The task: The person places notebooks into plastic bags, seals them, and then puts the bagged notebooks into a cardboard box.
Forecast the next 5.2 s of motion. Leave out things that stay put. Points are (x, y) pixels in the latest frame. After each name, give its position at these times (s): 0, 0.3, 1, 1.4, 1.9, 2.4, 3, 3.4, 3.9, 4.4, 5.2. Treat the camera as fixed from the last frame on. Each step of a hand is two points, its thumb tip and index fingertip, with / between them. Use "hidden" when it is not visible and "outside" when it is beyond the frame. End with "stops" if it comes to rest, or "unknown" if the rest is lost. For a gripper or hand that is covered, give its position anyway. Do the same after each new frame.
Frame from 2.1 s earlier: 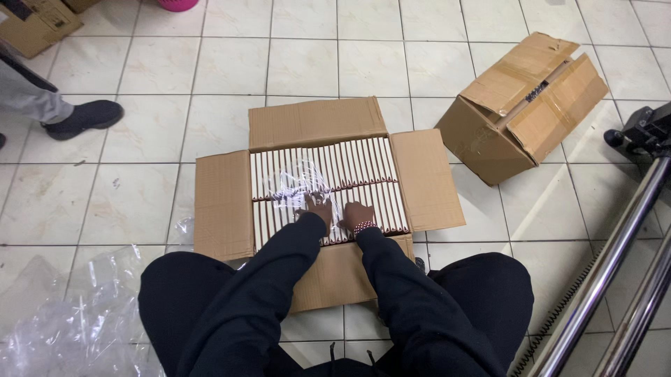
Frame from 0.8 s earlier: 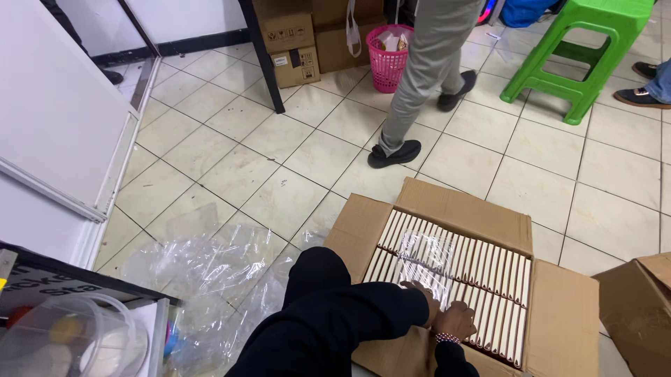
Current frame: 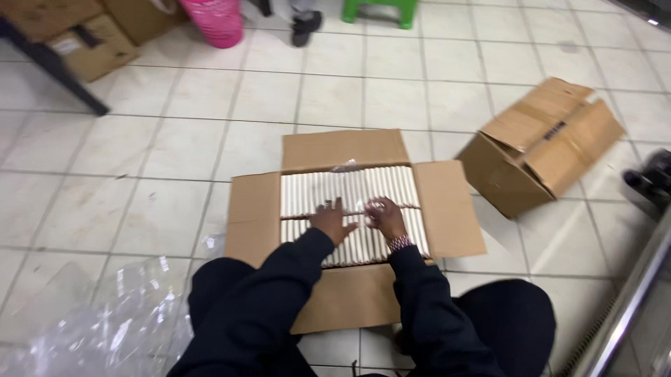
clear plastic bag: (346, 188) (376, 183) (368, 192) (364, 188) (360, 181) (295, 134) (307, 139) (306, 133) (312, 133) (309, 132) (308, 123)
left hand: (355, 225)/(338, 199) (360, 220)/(360, 200) (353, 194)/(359, 198) (358, 196)/(358, 193) (340, 189)/(343, 186) (275, 148)/(274, 145) (290, 149)/(287, 147) (291, 145)/(288, 142) (296, 145)/(293, 144) (292, 143)/(290, 140) (288, 137)/(288, 135)
right hand: (365, 207)/(370, 199) (380, 200)/(384, 184) (364, 196)/(376, 190) (374, 189)/(376, 188) (370, 197)/(371, 197) (423, 229)/(428, 228) (392, 210)/(393, 209) (370, 211)/(376, 211) (369, 205)/(372, 204) (373, 204)/(373, 203) (374, 196)/(374, 197)

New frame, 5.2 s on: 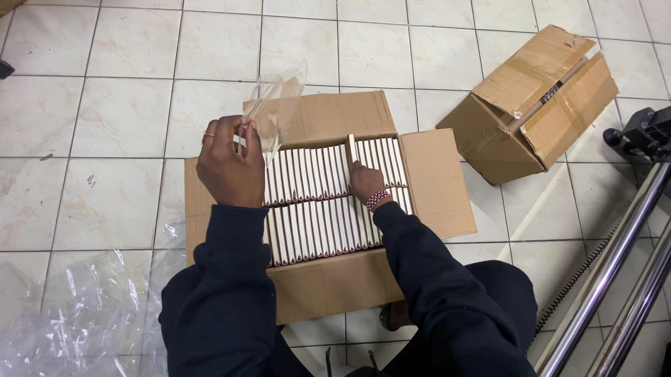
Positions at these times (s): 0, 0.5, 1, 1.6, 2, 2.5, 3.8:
clear plastic bag: (274, 107) (269, 108) (243, 104) (250, 116) (270, 114) (262, 118) (312, 159)
brown notebook: (353, 157) (352, 155) (357, 112) (350, 196) (349, 201) (348, 202) (361, 232)
left hand: (248, 127)/(246, 125) (242, 131)/(240, 128) (223, 123)/(220, 119) (227, 131)/(221, 128) (248, 133)/(244, 133) (238, 133)/(235, 130) (321, 182)/(320, 179)
right hand: (355, 174)/(356, 174) (350, 179)/(364, 166) (366, 141)/(373, 135) (368, 200)/(393, 178) (362, 202)/(384, 195) (365, 211)/(378, 197) (368, 235)/(384, 227)

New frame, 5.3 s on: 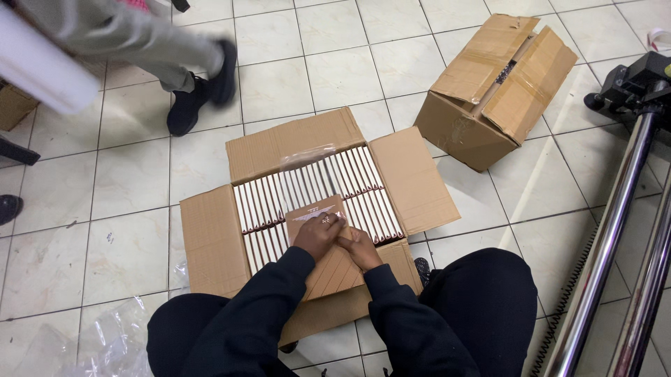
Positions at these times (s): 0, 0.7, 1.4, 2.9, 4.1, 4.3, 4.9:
clear plastic bag: (312, 183) (312, 126) (301, 177) (288, 156) (348, 218) (350, 219) (336, 222)
brown notebook: (327, 247) (348, 199) (340, 213) (327, 199) (348, 229) (350, 228) (338, 226)
left hand: (341, 230)/(342, 224) (332, 196)/(333, 193) (327, 208)/(327, 201) (337, 198)/(332, 183) (339, 213)/(338, 215) (343, 216)/(344, 218) (323, 192)/(313, 189)
right hand: (332, 239)/(331, 232) (394, 205)/(381, 187) (355, 230)/(360, 223) (346, 232)/(364, 246) (348, 223)/(364, 211) (352, 224)/(373, 208) (358, 217)/(354, 214)

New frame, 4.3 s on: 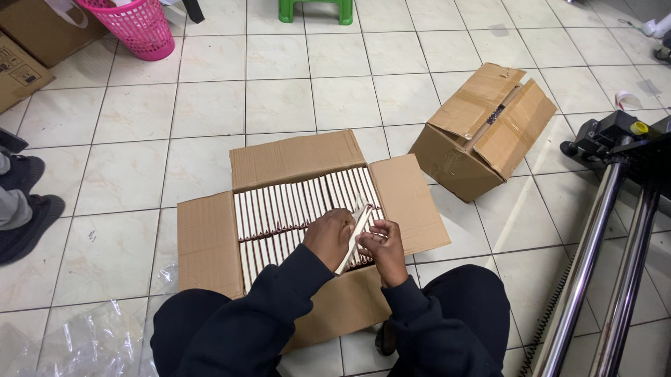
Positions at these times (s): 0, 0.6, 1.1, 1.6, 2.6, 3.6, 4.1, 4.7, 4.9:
clear plastic bag: (355, 230) (344, 234) (327, 226) (319, 226) (317, 227) (321, 223) (317, 217) (312, 219) (314, 230)
brown notebook: (354, 239) (345, 238) (327, 227) (319, 225) (317, 226) (321, 221) (317, 215) (312, 219) (314, 230)
left hand: (350, 226)/(350, 229) (338, 201)/(328, 197) (323, 192)/(322, 189) (298, 261)/(305, 256) (308, 260)/(303, 261) (332, 275)/(323, 254) (328, 271)/(320, 249) (334, 277)/(304, 246) (319, 256)/(282, 248)
right hand: (356, 236)/(376, 223) (367, 228)/(364, 224) (371, 194)/(374, 192) (347, 256)/(348, 256) (346, 253)/(348, 254) (349, 247)/(352, 249) (328, 269)/(336, 248) (325, 257)/(348, 236) (328, 247)/(349, 244)

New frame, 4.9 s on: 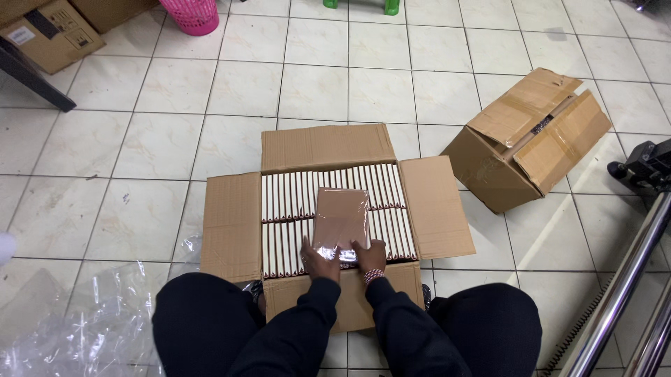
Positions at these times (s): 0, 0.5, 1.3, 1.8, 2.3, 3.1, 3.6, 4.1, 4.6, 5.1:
clear plastic bag: (342, 223) (420, 188) (521, 289) (476, 291) (496, 280) (468, 277) stops
brown notebook: (342, 223) (421, 193) (525, 288) (478, 290) (498, 279) (468, 280) stops
clear plastic bag: hidden hidden hidden hidden hidden hidden outside (183, 358) (108, 269) (322, 156)
left hand: (341, 249)/(305, 236) (367, 236)/(355, 207) (334, 275)/(331, 265) (371, 242)/(367, 229) (404, 311)/(389, 296) (410, 351)/(402, 325) (189, 364)/(153, 374) (195, 357)/(186, 348) (148, 324)/(147, 300) (362, 229)/(352, 211)
right hand: (350, 241)/(371, 241) (423, 200)/(433, 190) (520, 308)/(535, 307) (451, 311)/(481, 325) (482, 312)/(489, 312) (452, 247)/(456, 244) (383, 277)/(384, 254) (376, 271)/(378, 253) (341, 261)/(341, 240) (369, 175)/(355, 175)

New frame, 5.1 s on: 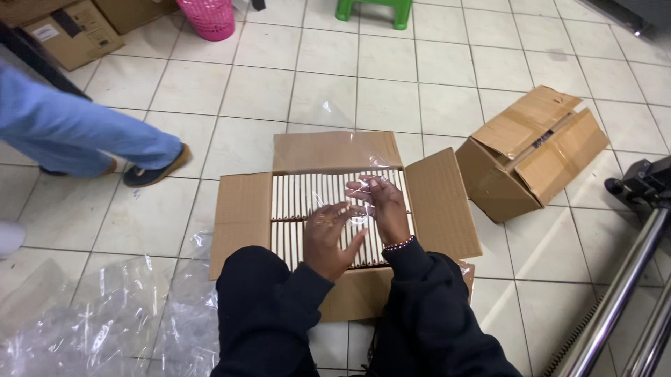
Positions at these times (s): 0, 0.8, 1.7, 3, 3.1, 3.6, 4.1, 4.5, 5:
clear plastic bag: (330, 157) (295, 139) (316, 206) (325, 237) (324, 239) (323, 246) (328, 238) (330, 214) (317, 167)
left hand: (366, 229)/(357, 211) (311, 206)/(278, 189) (329, 209)/(326, 200) (288, 215)/(295, 215) (281, 211)/(290, 213) (282, 208)/(288, 206) (285, 202)/(290, 204) (321, 212)/(290, 184) (294, 155)/(290, 158)
right hand: (374, 178)/(361, 178) (376, 176)/(364, 179) (332, 210)/(332, 205) (353, 196)/(349, 190) (358, 196)/(354, 187) (358, 213)/(347, 196) (384, 183)/(376, 180) (359, 195)/(360, 196) (355, 177)/(362, 160)

